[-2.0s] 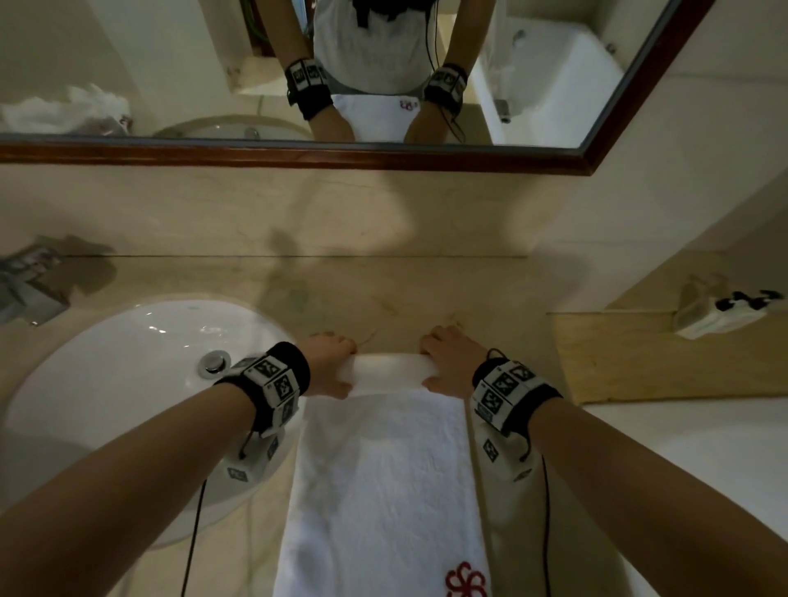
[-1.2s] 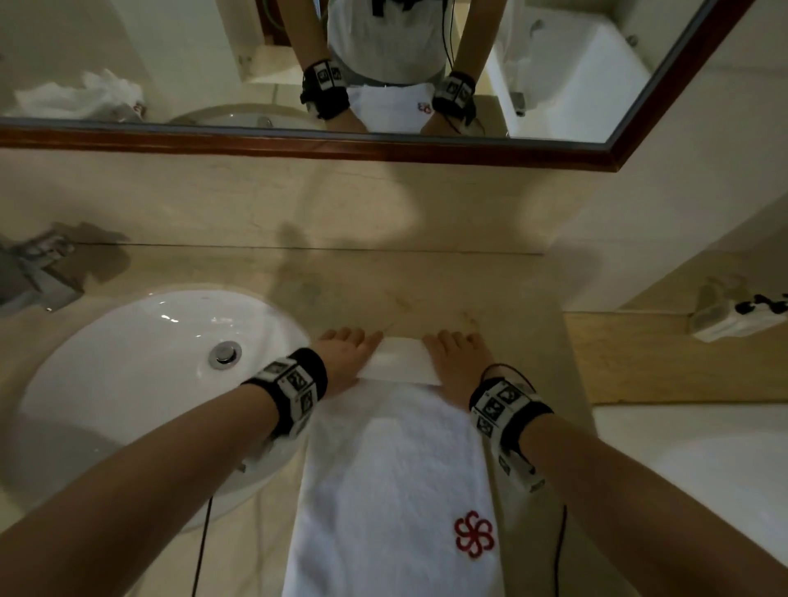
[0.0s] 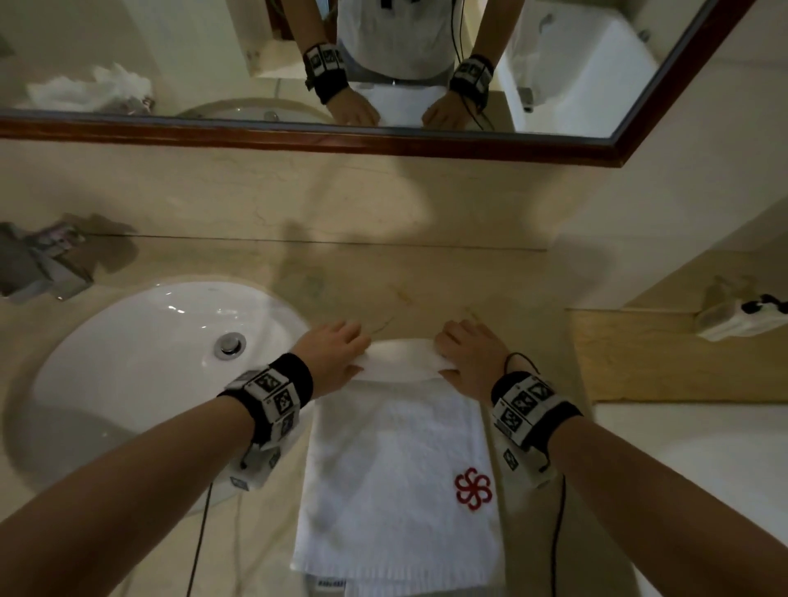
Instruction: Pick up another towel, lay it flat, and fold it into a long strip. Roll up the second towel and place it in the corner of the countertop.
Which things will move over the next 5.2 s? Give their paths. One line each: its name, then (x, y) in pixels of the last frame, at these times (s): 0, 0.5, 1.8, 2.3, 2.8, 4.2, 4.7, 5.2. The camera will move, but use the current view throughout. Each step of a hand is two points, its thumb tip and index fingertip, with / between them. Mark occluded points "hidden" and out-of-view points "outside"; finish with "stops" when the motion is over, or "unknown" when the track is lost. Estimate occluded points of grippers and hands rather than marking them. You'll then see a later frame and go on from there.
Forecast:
white towel with red flower logo: (400, 462) (400, 471) (393, 447) (399, 414) (398, 422) (294, 351) outside outside
left hand: (347, 384)/(358, 353) (364, 380)/(356, 354) (358, 415)/(356, 387) (372, 419)/(362, 392) (361, 429)/(346, 392) (240, 400)/(236, 345) outside outside
right hand: (448, 388)/(442, 353) (433, 377)/(437, 350) (422, 424)/(427, 390) (442, 444)/(437, 401) (434, 423)/(444, 392) (337, 364)/(336, 316) outside outside

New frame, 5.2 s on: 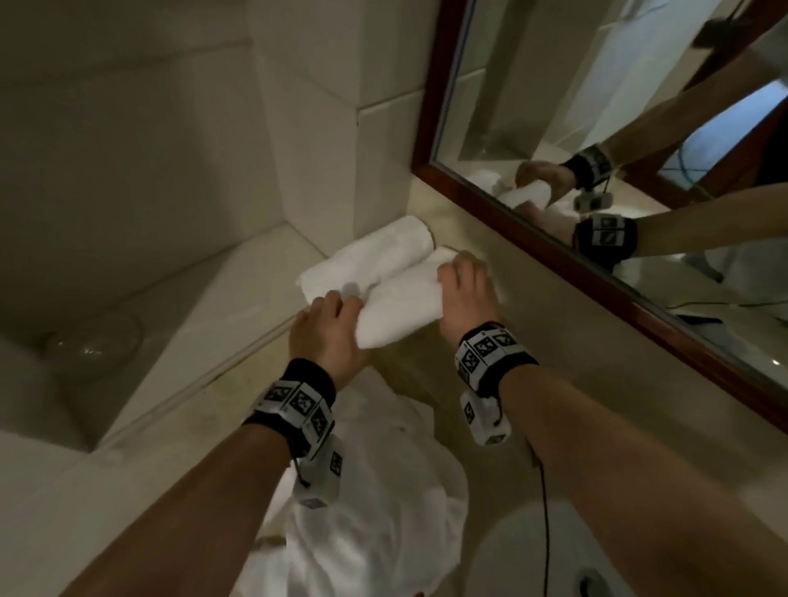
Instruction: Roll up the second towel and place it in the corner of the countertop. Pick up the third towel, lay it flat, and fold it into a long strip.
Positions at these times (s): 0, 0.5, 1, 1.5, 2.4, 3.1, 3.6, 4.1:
white towel with red flower logo: (376, 492) (376, 492) (376, 492) (376, 492) outside hidden outside outside
left hand: (368, 366)/(357, 328) (384, 342)/(356, 302) (385, 327)/(348, 303) (342, 417)/(304, 406) outside outside outside outside
right hand: (455, 326)/(444, 287) (443, 295)/(433, 272) (420, 293)/(428, 274) (436, 402)/(440, 403) outside unknown

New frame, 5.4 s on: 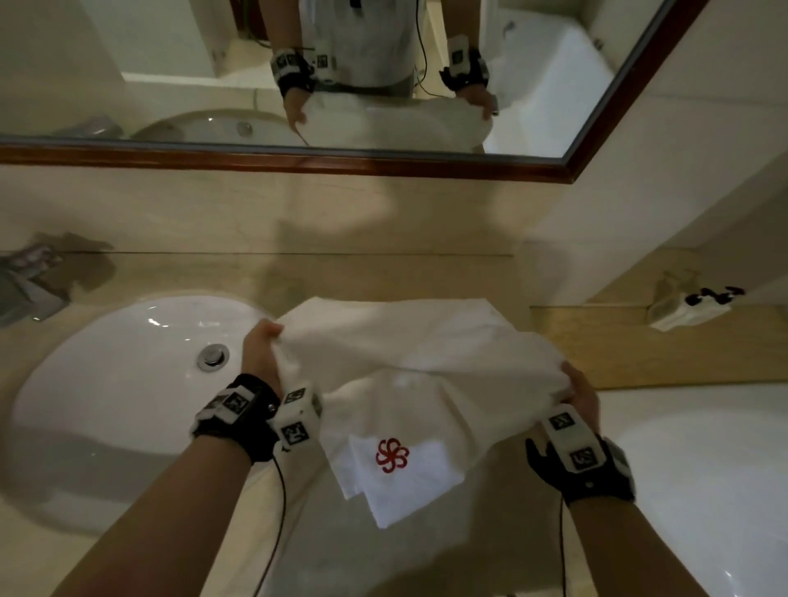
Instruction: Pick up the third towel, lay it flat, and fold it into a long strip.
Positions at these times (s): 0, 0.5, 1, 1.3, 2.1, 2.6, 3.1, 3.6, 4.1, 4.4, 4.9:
white towel with red flower logo: (412, 388) (413, 395) (411, 393) (413, 355) (412, 365) (411, 381) (405, 386) (406, 369) (403, 381) stops
left hand: (290, 328)/(309, 333) (290, 374)/(298, 378) (361, 323)/(363, 312) (294, 292)/(316, 272) (302, 293)/(313, 261) (314, 300)/(298, 317) (324, 315)/(321, 294) (307, 314)/(292, 280) (354, 313)/(341, 282) (356, 319)/(340, 286) (357, 307)/(339, 274)
right hand: (561, 360)/(537, 349) (545, 368)/(523, 380) (504, 323)/(477, 324) (533, 318)/(522, 313) (530, 309)/(517, 310) (517, 316)/(512, 336) (494, 322)/(510, 326) (531, 280)/(524, 261) (467, 301)/(470, 295) (489, 307)/(487, 297) (473, 291)/(483, 263)

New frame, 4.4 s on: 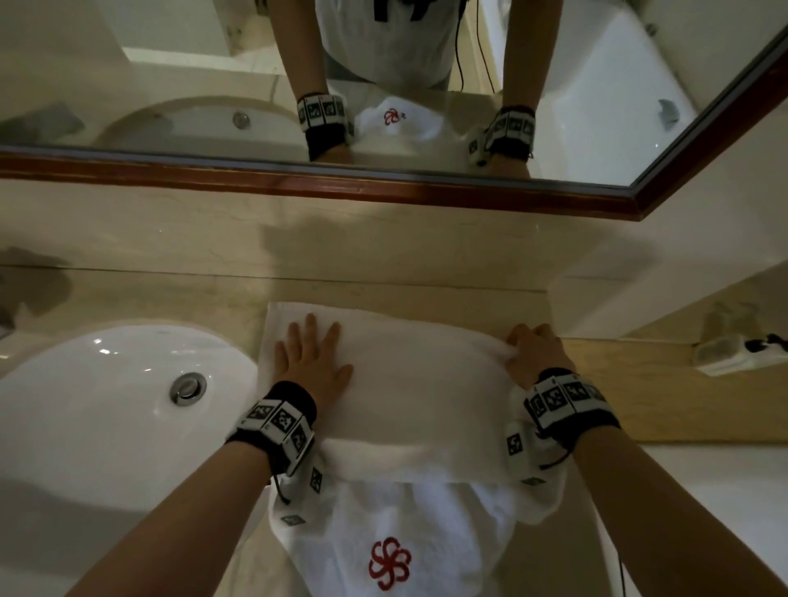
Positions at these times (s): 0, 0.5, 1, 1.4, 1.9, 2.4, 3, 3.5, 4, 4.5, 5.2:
white towel with red flower logo: (406, 443) (408, 444) (411, 430) (412, 426) (414, 431) (414, 439) (417, 455) (414, 559) (410, 525) (413, 506) (409, 516)
left hand: (350, 365)/(334, 321) (353, 352)/(333, 308) (360, 338)/(337, 300) (352, 368)/(338, 333) (286, 440)/(274, 470) (328, 461)/(304, 458) (309, 514)/(298, 505) outside (341, 405)/(324, 368) (354, 369)/(330, 330) (351, 333)/(328, 298)
right hand: (513, 360)/(511, 344) (495, 340)/(510, 305) (481, 340)/(508, 314) (498, 377)/(504, 359) (560, 455)/(572, 451) (518, 487)/(514, 479) (496, 527)/(493, 535) outside/(495, 581) outside (529, 579)/(505, 570) outside

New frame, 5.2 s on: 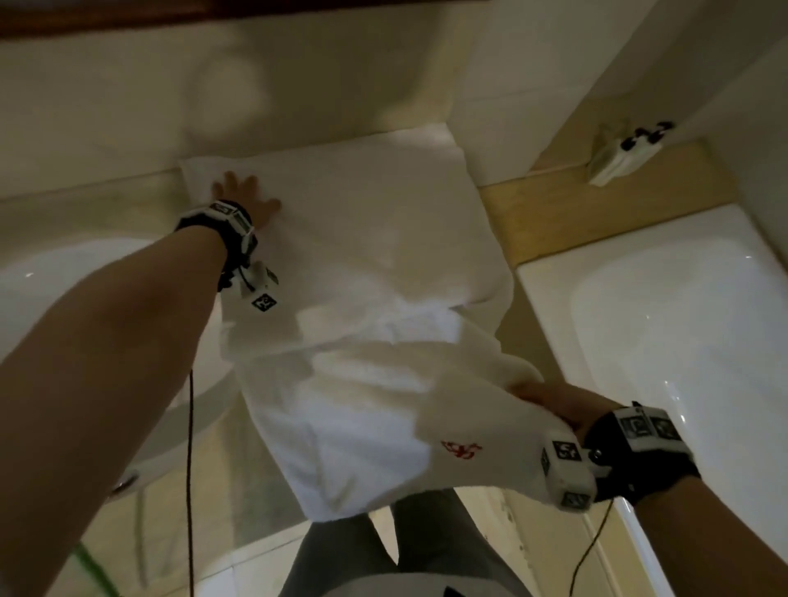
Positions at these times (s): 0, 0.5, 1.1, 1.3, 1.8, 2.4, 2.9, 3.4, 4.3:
white towel with red flower logo: (376, 322) (371, 329) (375, 332) (377, 331) (374, 337) (390, 346) (390, 336) (373, 297) (382, 300)
left hand: (277, 198)/(244, 174) (241, 308)/(212, 324) (245, 349)/(228, 350) (243, 355)/(225, 357) (251, 377)/(228, 377) (250, 409)/(237, 365) (300, 274)/(277, 252) (260, 211)/(227, 191) (370, 185)/(367, 177)
right hand: (505, 386)/(501, 401) (477, 319)/(488, 334) (486, 317)/(490, 334) (495, 303)/(506, 308) (506, 323)/(518, 330) (541, 328)/(557, 315) (431, 222)/(434, 201) (426, 162)/(442, 157) (485, 229)/(499, 220)

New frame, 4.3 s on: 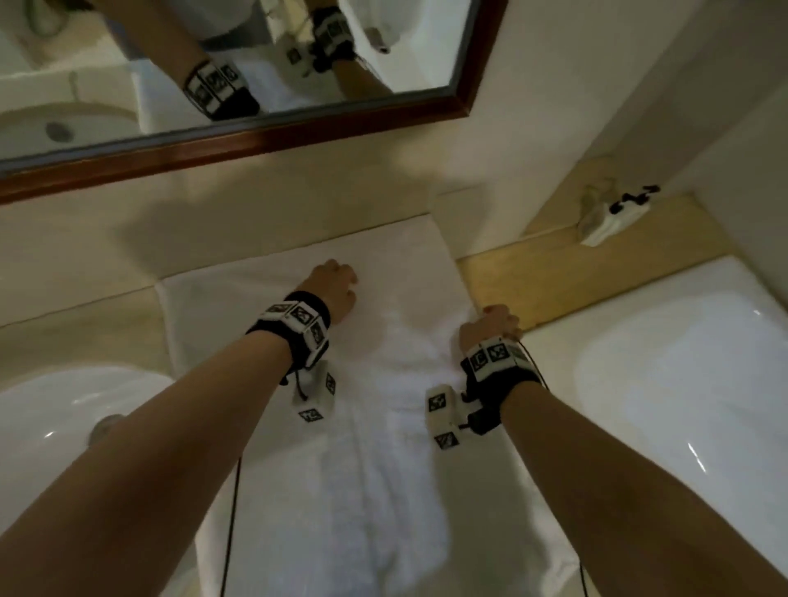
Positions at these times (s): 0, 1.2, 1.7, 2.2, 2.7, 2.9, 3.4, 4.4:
white towel with red flower logo: (369, 412) (364, 445) (269, 457) (278, 481) (335, 459) (351, 448) (345, 433) (352, 478)
left hand: (351, 290)/(349, 278) (395, 260)/(415, 223) (214, 286)/(219, 276) (208, 355)/(200, 326) (294, 386)/(269, 348) (319, 377)/(288, 333) (318, 378)/(321, 371) (371, 554)/(402, 503)
right hand: (475, 328)/(490, 316) (448, 393)/(449, 409) (200, 496)/(193, 517) (328, 461)/(327, 464) (409, 437)/(417, 423) (404, 425)/(424, 412) (362, 335)/(370, 344) outside

